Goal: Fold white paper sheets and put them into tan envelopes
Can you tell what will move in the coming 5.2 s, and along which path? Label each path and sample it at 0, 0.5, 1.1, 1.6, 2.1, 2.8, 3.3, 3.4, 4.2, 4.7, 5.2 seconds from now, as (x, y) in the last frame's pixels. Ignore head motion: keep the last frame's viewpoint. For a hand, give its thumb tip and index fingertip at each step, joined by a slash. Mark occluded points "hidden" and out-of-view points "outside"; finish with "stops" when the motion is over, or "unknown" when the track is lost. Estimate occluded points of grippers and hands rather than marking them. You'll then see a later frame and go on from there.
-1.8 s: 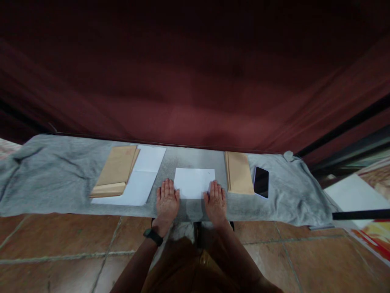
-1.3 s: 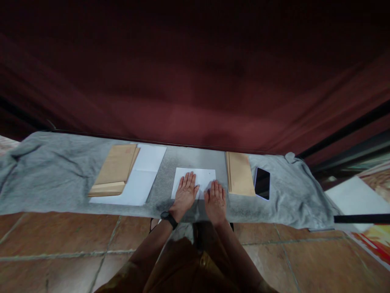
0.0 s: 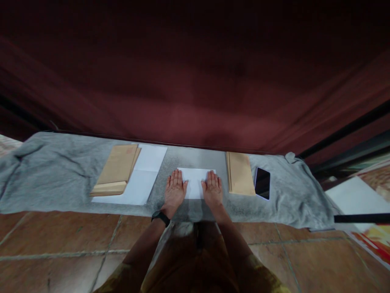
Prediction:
left hand: (185, 182)/(180, 172) (179, 186)/(174, 176) (203, 193)/(202, 181) (202, 188)/(201, 177) (196, 182)/(195, 172) (191, 182)/(191, 172) (186, 183)/(184, 173) (185, 184)/(182, 173) (176, 191)/(172, 179) (179, 195)/(176, 182) (191, 204)/(193, 189)
right hand: (204, 183)/(209, 173) (208, 187)/(214, 176) (209, 188)/(214, 178) (209, 188)/(214, 177) (208, 186)/(213, 176) (197, 182)/(199, 173) (202, 185)/(205, 175) (203, 186)/(206, 175) (212, 195)/(216, 184) (212, 199)/(215, 186) (196, 202)/(199, 189)

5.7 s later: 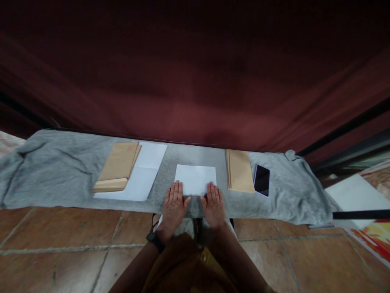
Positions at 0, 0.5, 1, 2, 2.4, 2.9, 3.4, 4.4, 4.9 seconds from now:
folded white paper sheet: (195, 180) (195, 180) (195, 180) (194, 186) (200, 190) (196, 181) stops
left hand: (188, 198)/(182, 184) (192, 191)/(191, 178) (192, 181)/(194, 170) (199, 206)/(199, 190) (190, 208)/(199, 195) (186, 195)/(188, 194) (185, 192)/(186, 191) (185, 189)/(185, 181) (185, 188)/(183, 179)
right hand: (202, 198)/(208, 185) (202, 191)/(204, 180) (197, 180)/(197, 171) (210, 178)/(211, 179) (219, 191)/(217, 194) (213, 191)/(213, 182) (213, 186)/(212, 188) (213, 188)/(213, 185) (213, 188)/(213, 183)

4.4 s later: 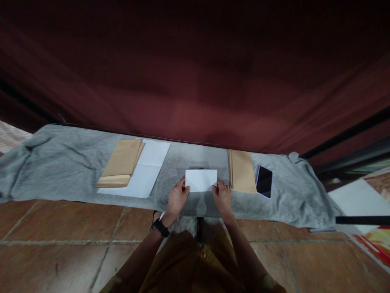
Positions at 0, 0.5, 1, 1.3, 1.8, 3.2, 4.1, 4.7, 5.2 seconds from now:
left hand: (187, 187)/(187, 179) (187, 187)/(186, 178) (187, 187)/(185, 176) (187, 187)/(189, 179) (200, 202)/(206, 190) (188, 196)/(195, 187) (196, 187)/(199, 175) (199, 186)/(192, 173) (199, 187)/(192, 173)
right hand: (215, 187)/(215, 184) (215, 187)/(215, 183) (215, 187)/(215, 181) (215, 187)/(216, 180) (198, 196)/(197, 184) (209, 197)/(213, 184) (198, 186)/(199, 176) (205, 185)/(210, 175) (209, 185)/(212, 175)

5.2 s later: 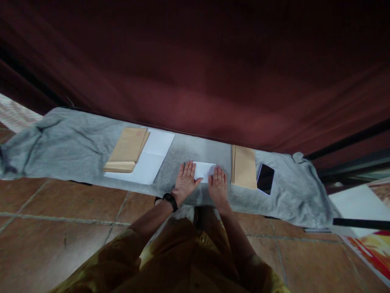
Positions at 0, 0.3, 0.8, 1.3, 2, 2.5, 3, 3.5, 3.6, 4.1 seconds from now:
right hand: (210, 178)/(214, 168) (200, 174)/(202, 166) (202, 175)/(203, 165) (203, 176)/(203, 165) (205, 176)/(207, 167) stops

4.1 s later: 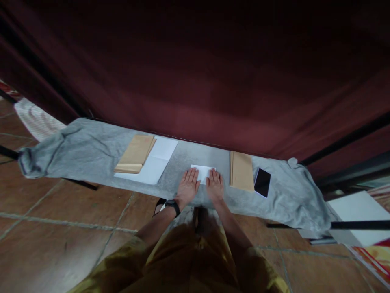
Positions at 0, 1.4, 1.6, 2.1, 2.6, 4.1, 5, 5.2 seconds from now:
left hand: (198, 183)/(198, 172) (203, 196)/(203, 182) (199, 196)/(197, 181) (199, 188)/(201, 177) (198, 185)/(197, 174) (195, 183)/(194, 172) (201, 179)/(203, 170) (201, 178)/(203, 170)
right hand: (208, 179)/(209, 170) (208, 194)/(212, 182) (209, 194)/(213, 182) (204, 186)/(204, 177) (203, 186)/(204, 177) (207, 189)/(210, 178) (205, 181)/(205, 173) (203, 176)/(204, 170)

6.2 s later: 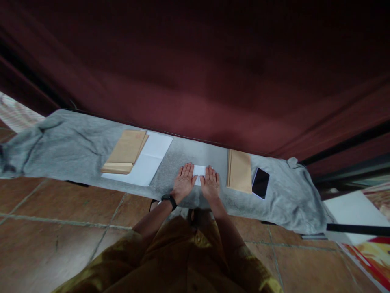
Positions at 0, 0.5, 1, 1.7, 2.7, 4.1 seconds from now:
left hand: (195, 177)/(193, 166) (191, 177)/(188, 167) (186, 178)/(184, 168) (192, 191)/(189, 177) (197, 199)/(198, 184) (205, 182)/(206, 172)
right hand: (202, 177)/(207, 168) (206, 179)/(211, 170) (210, 182)/(214, 173) (203, 190)/(206, 179) (199, 192)/(200, 181) (204, 193)/(205, 182)

